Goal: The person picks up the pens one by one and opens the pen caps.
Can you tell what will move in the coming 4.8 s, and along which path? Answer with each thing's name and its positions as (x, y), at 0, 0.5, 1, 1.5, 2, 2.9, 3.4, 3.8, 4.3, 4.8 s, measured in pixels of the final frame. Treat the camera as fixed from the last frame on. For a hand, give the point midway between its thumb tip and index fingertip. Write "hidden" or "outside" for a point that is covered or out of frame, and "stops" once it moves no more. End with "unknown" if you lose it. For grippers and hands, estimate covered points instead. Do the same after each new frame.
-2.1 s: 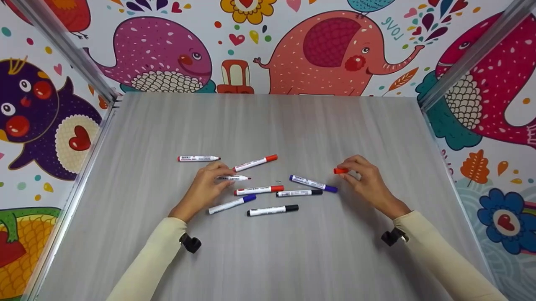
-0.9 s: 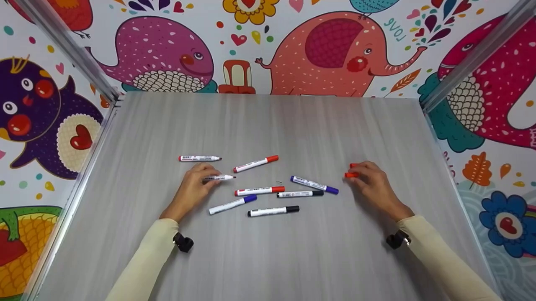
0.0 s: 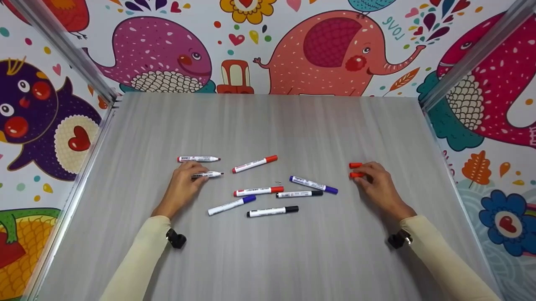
left hand: (207, 179) (204, 178) (203, 177) (203, 173) (207, 174) (228, 187) (243, 201) (251, 210) (256, 215) (258, 216)
right hand: (354, 180) (355, 179) (357, 178) (357, 177) (353, 177) (335, 188) (322, 196) (310, 204) (303, 210) (298, 214)

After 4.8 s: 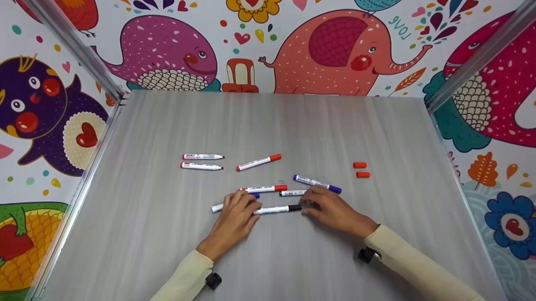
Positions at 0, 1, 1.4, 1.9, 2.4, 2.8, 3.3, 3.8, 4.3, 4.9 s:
white marker with black end: (274, 210) (275, 211) (278, 210) (281, 201) (285, 194) (287, 190) stops
black marker cap: (295, 207) (296, 208) (298, 204) (303, 195) (306, 194) (309, 190) stops
left hand: (261, 214) (264, 215) (269, 216) (272, 208) (276, 199) (283, 194) (286, 195) (287, 195) (289, 197) (293, 196)
right hand: (301, 213) (296, 215) (298, 211) (304, 202) (307, 201) (308, 197) (305, 198) stops

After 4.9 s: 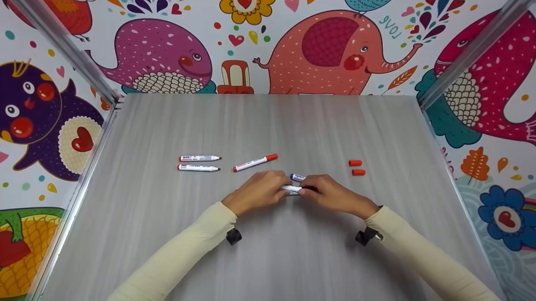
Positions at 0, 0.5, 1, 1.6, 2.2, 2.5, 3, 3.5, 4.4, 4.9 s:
white marker with black end: (288, 188) (287, 189) (288, 191) (289, 191) (291, 191) (291, 192) (290, 192) (290, 194) (291, 186) (252, 169)
black marker cap: (307, 188) (307, 189) (306, 190) hidden hidden hidden hidden hidden hidden (337, 167)
left hand: (290, 195) (289, 198) (285, 200) (286, 200) (293, 197) (292, 198) (291, 199) (290, 202) (291, 191) (252, 175)
right hand: (298, 198) (297, 198) (297, 200) (296, 200) (297, 199) (296, 199) (295, 199) (296, 201) (297, 191) (333, 175)

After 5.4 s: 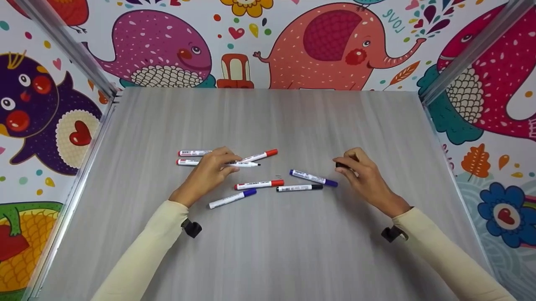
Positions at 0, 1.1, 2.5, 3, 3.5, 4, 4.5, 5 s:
white marker with black end: (240, 165) (215, 168) (203, 175) (202, 173) (202, 172) (200, 170) (200, 170) (196, 171)
black marker cap: (342, 165) (351, 165) (358, 171) stops
left hand: (241, 169) (217, 173) (202, 179) (201, 178) (200, 177) (199, 175) (200, 174) (207, 174)
right hand: (335, 170) (348, 170) (355, 177) (359, 177) (358, 175) (358, 174) (357, 173) (351, 175)

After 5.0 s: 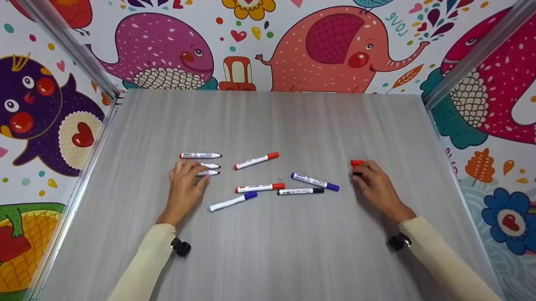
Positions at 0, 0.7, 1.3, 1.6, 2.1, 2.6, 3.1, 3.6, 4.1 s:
left hand: (208, 177) (232, 187) (253, 188) (260, 189) (269, 192) (279, 193) (286, 193) (290, 195) (291, 197)
right hand: (352, 179) (341, 184) (330, 187) (326, 189) (320, 192) (314, 195) stops

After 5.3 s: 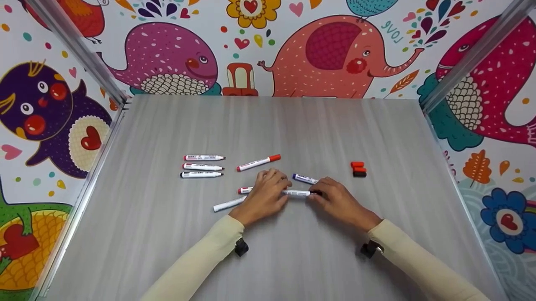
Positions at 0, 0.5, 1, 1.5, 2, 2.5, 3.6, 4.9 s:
left hand: (290, 194) (297, 196) (296, 200) (293, 200) (294, 200) (296, 200) (299, 202) (290, 204)

